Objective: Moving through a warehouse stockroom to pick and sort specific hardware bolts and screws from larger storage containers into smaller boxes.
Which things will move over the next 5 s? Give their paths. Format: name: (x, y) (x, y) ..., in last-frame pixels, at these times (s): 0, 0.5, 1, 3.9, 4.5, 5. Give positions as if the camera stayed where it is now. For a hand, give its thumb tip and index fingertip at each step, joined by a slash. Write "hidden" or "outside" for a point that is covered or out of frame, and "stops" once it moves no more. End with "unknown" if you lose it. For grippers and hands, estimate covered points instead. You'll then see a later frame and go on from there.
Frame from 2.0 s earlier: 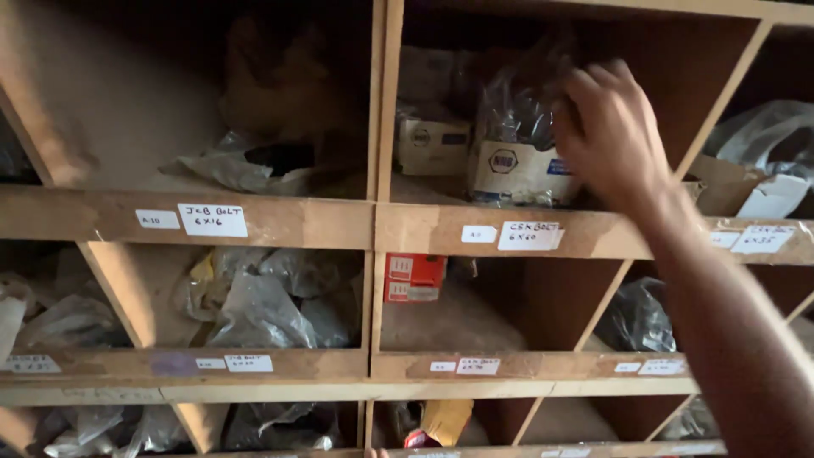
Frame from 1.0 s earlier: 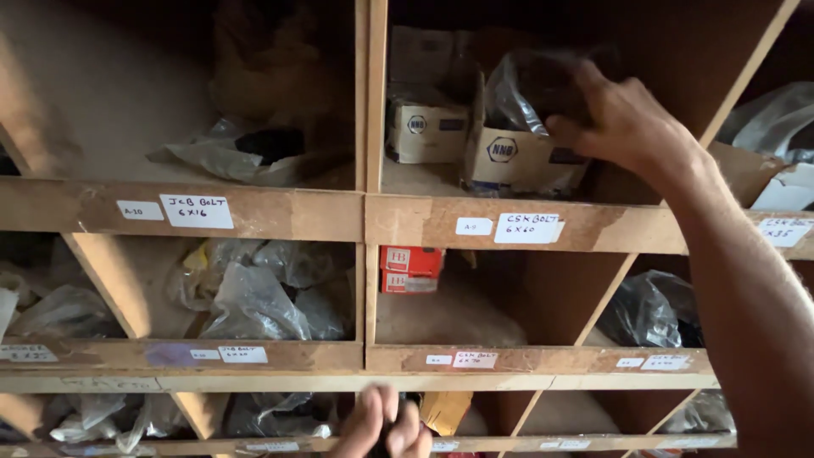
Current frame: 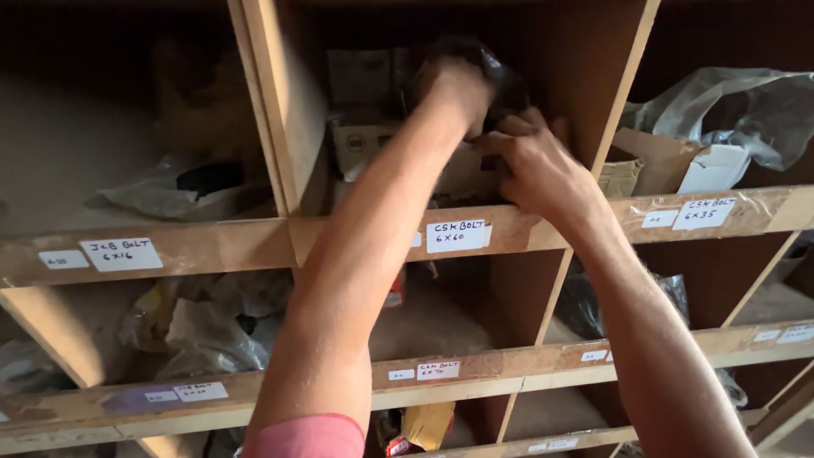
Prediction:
left hand: (475, 113)/(474, 89) (472, 123)/(472, 104) (484, 102)/(480, 99) outside outside outside
right hand: (514, 174)/(479, 138) (514, 167)/(484, 133) (518, 134)/(510, 102) unknown

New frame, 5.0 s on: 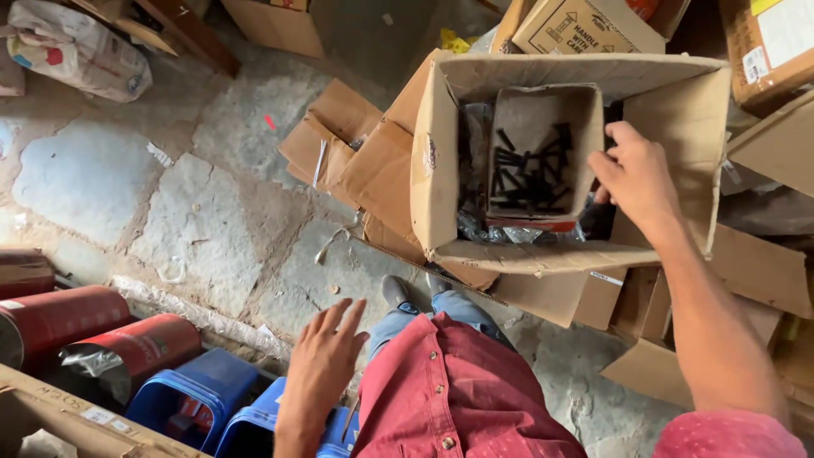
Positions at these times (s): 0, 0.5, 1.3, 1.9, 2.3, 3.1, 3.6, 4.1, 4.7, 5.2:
small grey cardboard box of black screws: (544, 153) (566, 150) (453, 181) (473, 214) (487, 223) (481, 224) (493, 228) (497, 238) (492, 209) (527, 144)
single black bolt: hidden hidden hidden hidden hidden hidden hidden hidden (708, 196) (734, 252)
left hand: (366, 336)/(360, 300) (402, 317)/(400, 283) (441, 238)/(418, 185) (461, 268)/(413, 208) (472, 274)/(425, 209) (468, 278)/(414, 218) (472, 282)/(421, 220) (478, 292)/(435, 225) (466, 254)/(431, 194) (492, 164)/(448, 113)
right hand: (594, 158)/(599, 135) (618, 155)/(619, 154) (560, 157)/(544, 143) (570, 140)/(575, 133) (487, 227)/(466, 202) (449, 234)/(438, 217) (478, 219)/(455, 208) (472, 248)/(463, 225) (686, 214)/(702, 189) (724, 257)/(733, 248)

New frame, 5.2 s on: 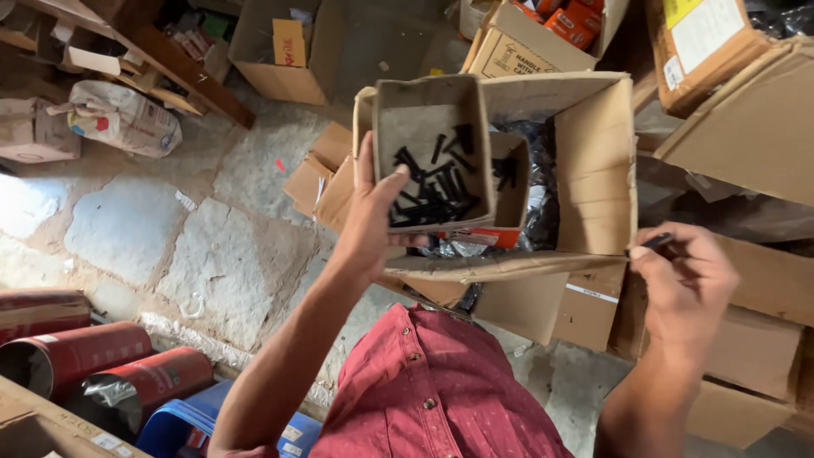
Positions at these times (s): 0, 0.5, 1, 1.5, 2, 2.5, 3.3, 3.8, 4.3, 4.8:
small grey cardboard box of black screws: (432, 153) (361, 188) (331, 227) (336, 235) (409, 180) (472, 177) (484, 174) stops
small orange cardboard box: (506, 191) (506, 191) (506, 191) (506, 191) (543, 153) (695, 277) (590, 420) outside outside outside
single black bolt: (653, 242) (531, 177) hidden hidden hidden hidden hidden hidden hidden hidden
handful of long black bolts: (505, 170) (505, 170) (505, 170) (505, 170) (544, 129) (697, 220) (609, 380) (603, 454) outside outside
few black bolts: hidden hidden hidden hidden hidden hidden (530, 384) (551, 419) outside outside
left hand: (400, 173)/(369, 134) (334, 219)/(307, 172) (307, 265)/(284, 227) (318, 271)/(289, 234) (386, 204)/(346, 168) (461, 188)/(442, 172) outside/(550, 374) outside/(569, 394) outside/(613, 427) outside/(609, 415)
right hand: (644, 248)/(652, 238) (522, 182)/(521, 166) (492, 171)/(481, 163) (507, 141)/(515, 114) (595, 186)/(599, 119) (737, 331)/(803, 251) outside/(635, 446) outside/(637, 423) outside outside/(686, 454)

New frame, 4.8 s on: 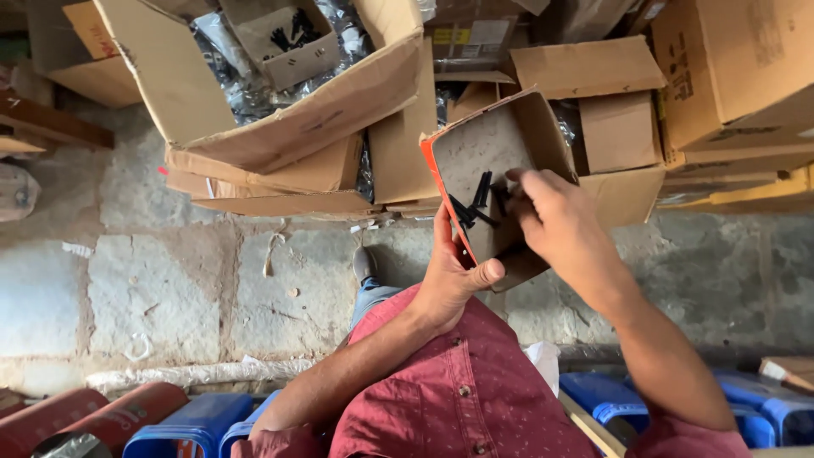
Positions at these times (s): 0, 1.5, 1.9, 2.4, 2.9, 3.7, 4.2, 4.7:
small orange cardboard box: (502, 188) (460, 167) (459, 175) (464, 183) (462, 184) (463, 178) (465, 178) (474, 197)
handful of long black bolts: (499, 197) (428, 172) (420, 172) (439, 184) (444, 172) (457, 171) (488, 201) (465, 224)
left hand: (498, 269)/(459, 188) (444, 241)/(425, 172) (436, 252)/(423, 178) (439, 255)/(430, 184) (438, 255)/(425, 182) (440, 232)/(425, 176) (443, 246)/(424, 175) (445, 256)/(432, 189)
right hand: (522, 206)/(515, 178) (434, 189)/(440, 142) (429, 224)/(397, 174) (435, 238)/(415, 182) (456, 202)/(445, 163) (469, 176)/(465, 173) (476, 180)/(471, 192) (488, 252)/(483, 252)

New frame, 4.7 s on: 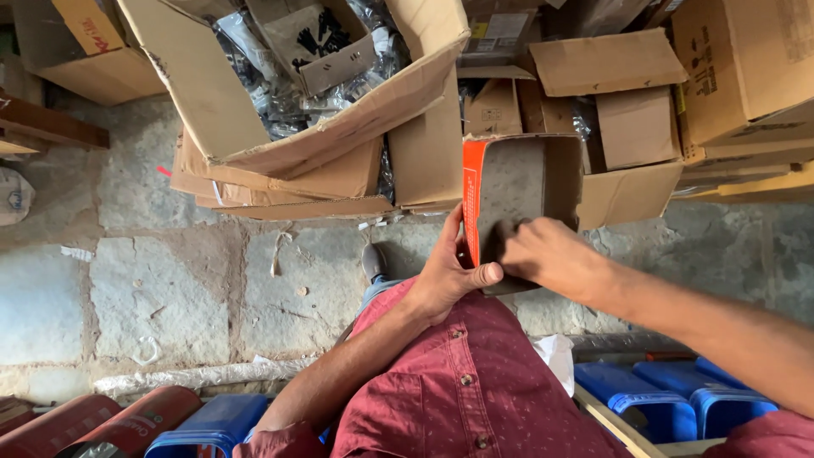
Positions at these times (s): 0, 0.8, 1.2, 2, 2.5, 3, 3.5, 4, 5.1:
small orange cardboard box: (521, 210) (559, 234) (579, 235) (569, 228) (548, 225) (526, 210) (515, 195) (466, 169) (552, 251)
handful of long black bolts: (506, 235) (523, 251) (546, 260) (580, 251) (554, 261) (529, 224) (540, 207) (550, 198) hidden
few black bolts: hidden hidden hidden (564, 284) hidden hidden hidden hidden (507, 305)
left hand: (500, 274)/(472, 200) (524, 281)/(503, 215) (534, 278)/(519, 215) (534, 281)/(507, 210) (511, 280)/(489, 210) (508, 280)/(472, 197) (506, 271)/(463, 192) (479, 258)/(427, 185) (483, 238)/(489, 217)
right hand: (527, 261)/(521, 262) (533, 278)/(529, 264) (539, 279)/(548, 264) (568, 231)/(564, 246) (551, 250)/(531, 226) (535, 251)/(532, 239) (545, 219)/(542, 212) (524, 198)/(521, 190) (544, 224)/(516, 210)

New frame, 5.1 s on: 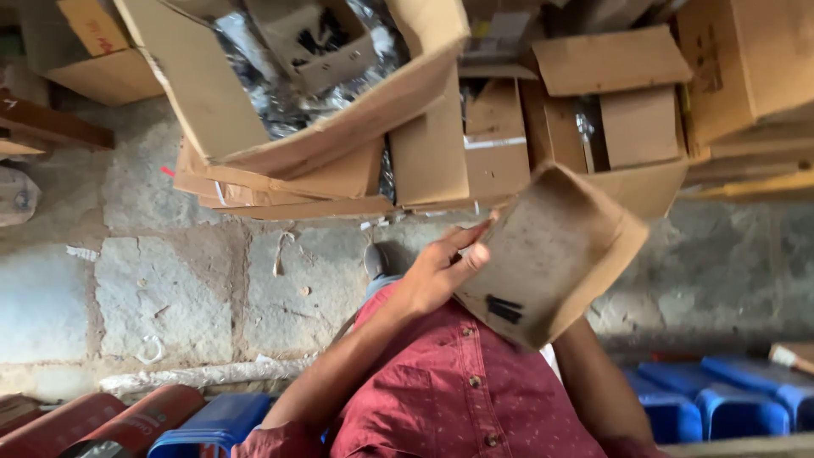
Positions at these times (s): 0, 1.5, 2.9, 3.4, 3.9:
small orange cardboard box: (549, 254) (633, 287) outside outside hidden
few black bolts: (504, 309) hidden hidden outside outside
left hand: (480, 242)/(487, 219) (595, 340)/(606, 331) outside outside outside
right hand: (544, 227)/(515, 212) (556, 283)/(545, 284) outside outside outside

